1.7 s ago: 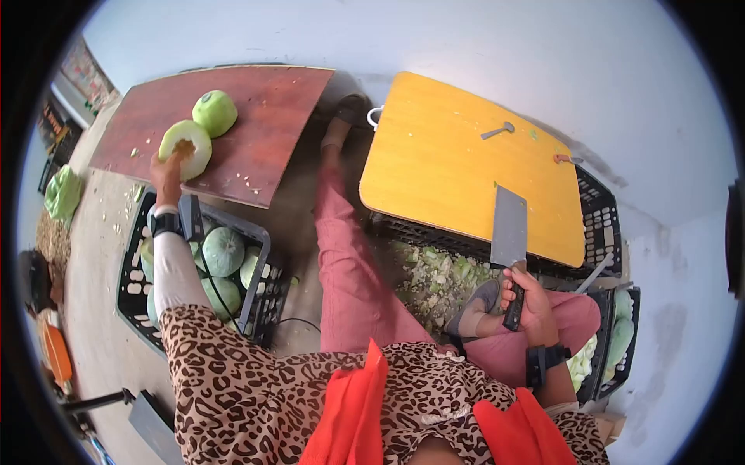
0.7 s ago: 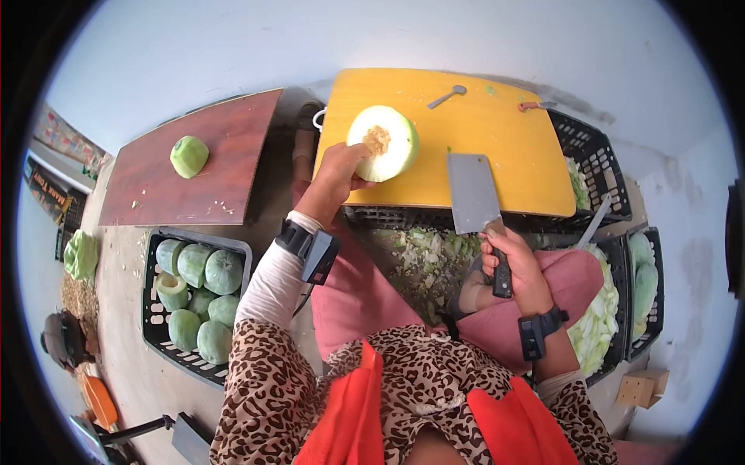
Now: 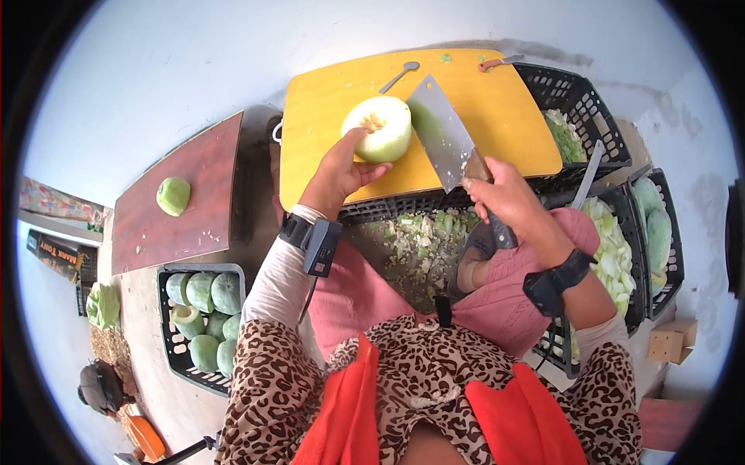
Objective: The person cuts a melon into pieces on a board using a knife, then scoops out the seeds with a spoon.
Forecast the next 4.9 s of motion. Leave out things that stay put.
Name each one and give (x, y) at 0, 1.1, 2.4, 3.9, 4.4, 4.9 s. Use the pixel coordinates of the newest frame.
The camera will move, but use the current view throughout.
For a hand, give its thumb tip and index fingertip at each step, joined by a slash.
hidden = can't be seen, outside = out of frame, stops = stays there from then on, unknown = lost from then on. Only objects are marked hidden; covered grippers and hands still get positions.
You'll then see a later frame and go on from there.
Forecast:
steel cleaver: (449, 145) (461, 122) (404, 121) (394, 122) (389, 119) (386, 114)
peeled green melon piece: (377, 129) (378, 118) (389, 139) stops
left hand: (363, 132)/(369, 137) (365, 144)/(368, 111) (326, 84)/(322, 84) (373, 44)/(368, 51) (362, 57)/(359, 59) (358, 69)/(362, 70)
right hand: (466, 182)/(467, 182) (469, 159)/(470, 159) (434, 162)/(448, 154) (433, 160)/(446, 150) (425, 158)/(440, 147) (422, 149)/(438, 140)

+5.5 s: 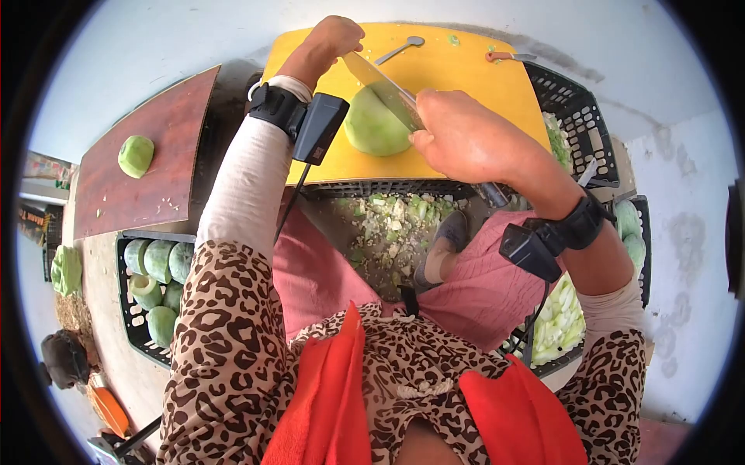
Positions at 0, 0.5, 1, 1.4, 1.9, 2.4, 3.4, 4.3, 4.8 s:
steel cleaver: (389, 95) (390, 99) (392, 105) (391, 107) (388, 99) (394, 106) (391, 116) (433, 124) (455, 98)
peeled melon wedge: hidden hidden hidden hidden hidden hidden (367, 149) (335, 107) (332, 108)
left hand: (360, 40)/(360, 41) (355, 39)/(360, 40) (356, 36)/(361, 38) (364, 35)/(368, 37) (364, 40)/(366, 40) (363, 51)/(366, 51) (314, 68)/(298, 65) (320, 126)/(282, 96) (322, 142)/(303, 116)
right hand: (417, 141)/(437, 132) (413, 144)/(433, 137) (415, 153)/(435, 144) (422, 156)/(429, 149) (420, 150)/(421, 145) (418, 158)/(431, 114) (419, 170)/(423, 134) (444, 166)/(441, 156) (457, 141)/(467, 134)

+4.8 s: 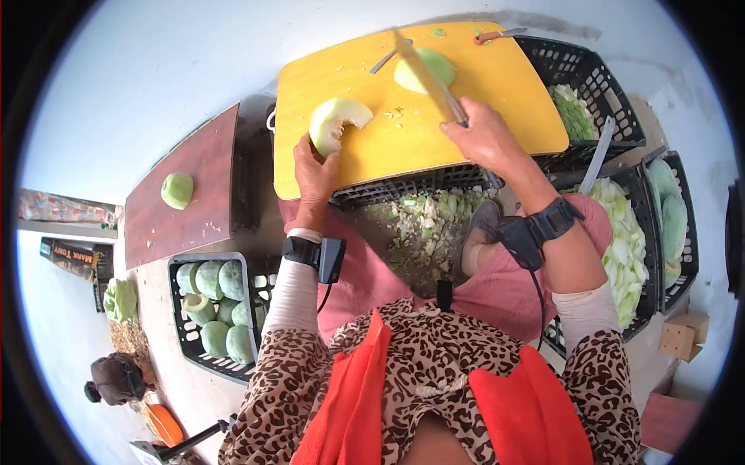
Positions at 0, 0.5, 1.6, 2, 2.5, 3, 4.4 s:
steel cleaver: (433, 86) (406, 82) (339, 111) (339, 116) (351, 115) (355, 117) (353, 127)
left hand: (335, 153)/(313, 134) (335, 144)/(305, 124) (347, 152)/(330, 125) (262, 73)/(275, 79) (293, 66)/(300, 74) (304, 69)/(311, 82) (321, 92)/(329, 100)
right hand: (444, 125)/(456, 117) (430, 130)/(435, 124) (378, 156)/(385, 135) (376, 157)/(387, 138) (373, 158)/(391, 146) (375, 155)/(392, 145) (381, 163)/(390, 153)

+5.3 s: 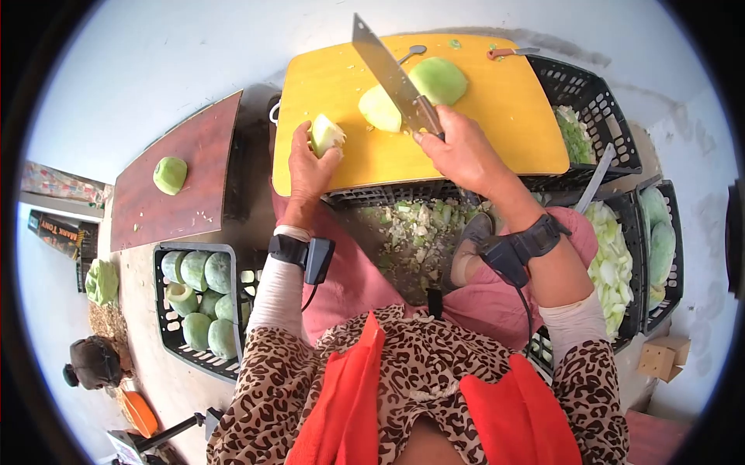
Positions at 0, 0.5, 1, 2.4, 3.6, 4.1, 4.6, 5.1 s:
steel cleaver: (398, 84) (441, 73) (482, 69) (535, 80) (552, 87) stops
peeled green melon piece: (439, 81) (439, 81) (439, 81) (439, 81) (439, 81) (457, 85) (465, 90) (483, 87)
peeled melon wedge: (326, 135) (323, 99) stops
peeled melon wedge: (380, 109) (380, 109) (385, 100) (377, 92) (362, 93) stops
left hand: (333, 149)/(312, 125) (314, 106)/(301, 98) (395, 113)/(372, 85) (406, 87)/(388, 49) (444, 81)/(433, 47) (465, 90)/(443, 73) (469, 82)/(462, 87) (484, 90)/(476, 75)
right hand: (417, 135)/(433, 130) (443, 112)/(449, 117) (477, 101)/(478, 108) (526, 100)/(526, 107) (546, 107)/(544, 119) (546, 104)/(544, 114) (549, 106)/(546, 118) (549, 108)/(544, 122)

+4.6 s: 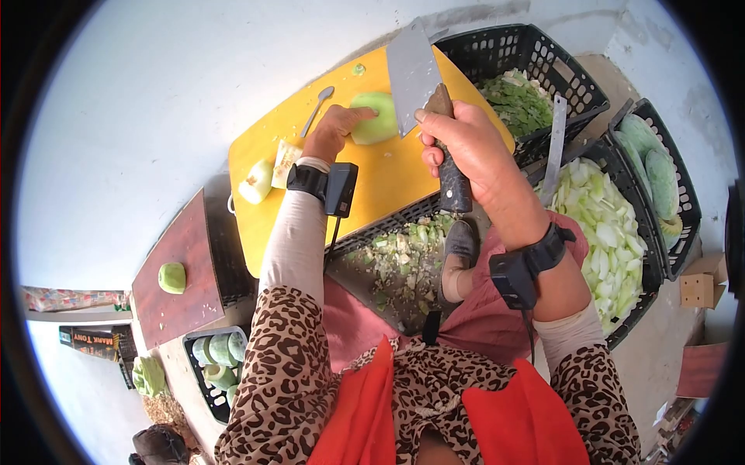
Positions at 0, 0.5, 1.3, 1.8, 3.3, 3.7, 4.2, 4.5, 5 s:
steel cleaver: (420, 91) (420, 91) (331, 161) (304, 184) (288, 229) (289, 226) (287, 233) (287, 233) (298, 226)
peeled green melon piece: (374, 119) (383, 111) (284, 219) (285, 223) (269, 239) (273, 236) (245, 260) stops
left hand: (371, 110)/(372, 116) (384, 114)/(371, 102) (313, 250)/(303, 229) (305, 240)/(258, 228) (226, 217)/(228, 216) (261, 225)/(255, 223) (209, 200)/(215, 199) (227, 194)/(231, 199) (244, 200)/(244, 194)
right hand: (421, 116)/(426, 130) (421, 118)/(426, 135) (353, 207)/(364, 201) (332, 233)/(351, 220) (323, 269)/(334, 251) (325, 265)/(336, 249) (321, 270)/(330, 253) (321, 270)/(328, 250) (313, 266)/(322, 249)

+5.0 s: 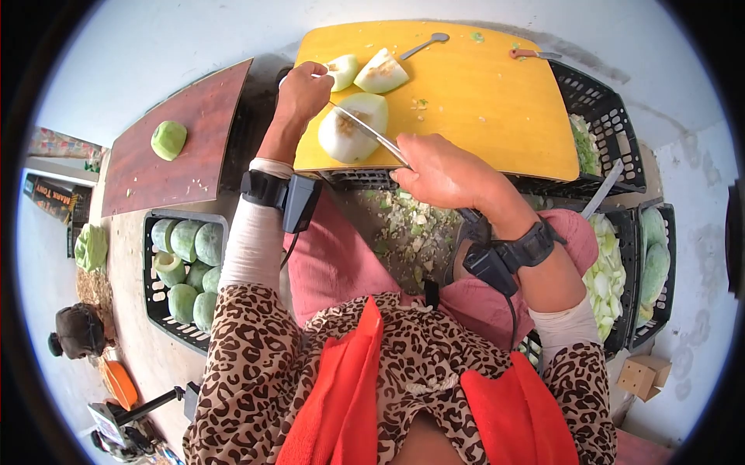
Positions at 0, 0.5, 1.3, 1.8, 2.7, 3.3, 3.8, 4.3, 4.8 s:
steel cleaver: (372, 134) (363, 129) (375, 128) (367, 122) (507, 83) (481, 60) stops
metal spoon: (424, 45) (424, 45) (424, 45) (424, 45) (424, 45) (424, 45) (447, 44) (463, 55) (464, 71)
peeled green melon piece: (353, 128) (353, 128) (353, 128) (339, 143) (311, 113) (287, 107) (286, 108) (286, 111) (296, 118)
left hand: (327, 79)/(324, 76) (318, 81)/(328, 76) (326, 78)/(329, 72) (353, 168)/(305, 141) (334, 138)/(297, 112) (338, 137)/(304, 113) (339, 138)/(307, 113) (340, 135)/(303, 113) (324, 133)/(287, 117)
right hand: (398, 177)/(413, 165) (390, 170)/(405, 161) (402, 166)/(417, 159) (404, 170)/(415, 161) (512, 127)/(525, 116) (433, 58)/(416, 43) (432, 63)/(431, 60) (462, 74)/(466, 59) (469, 78)/(469, 75)

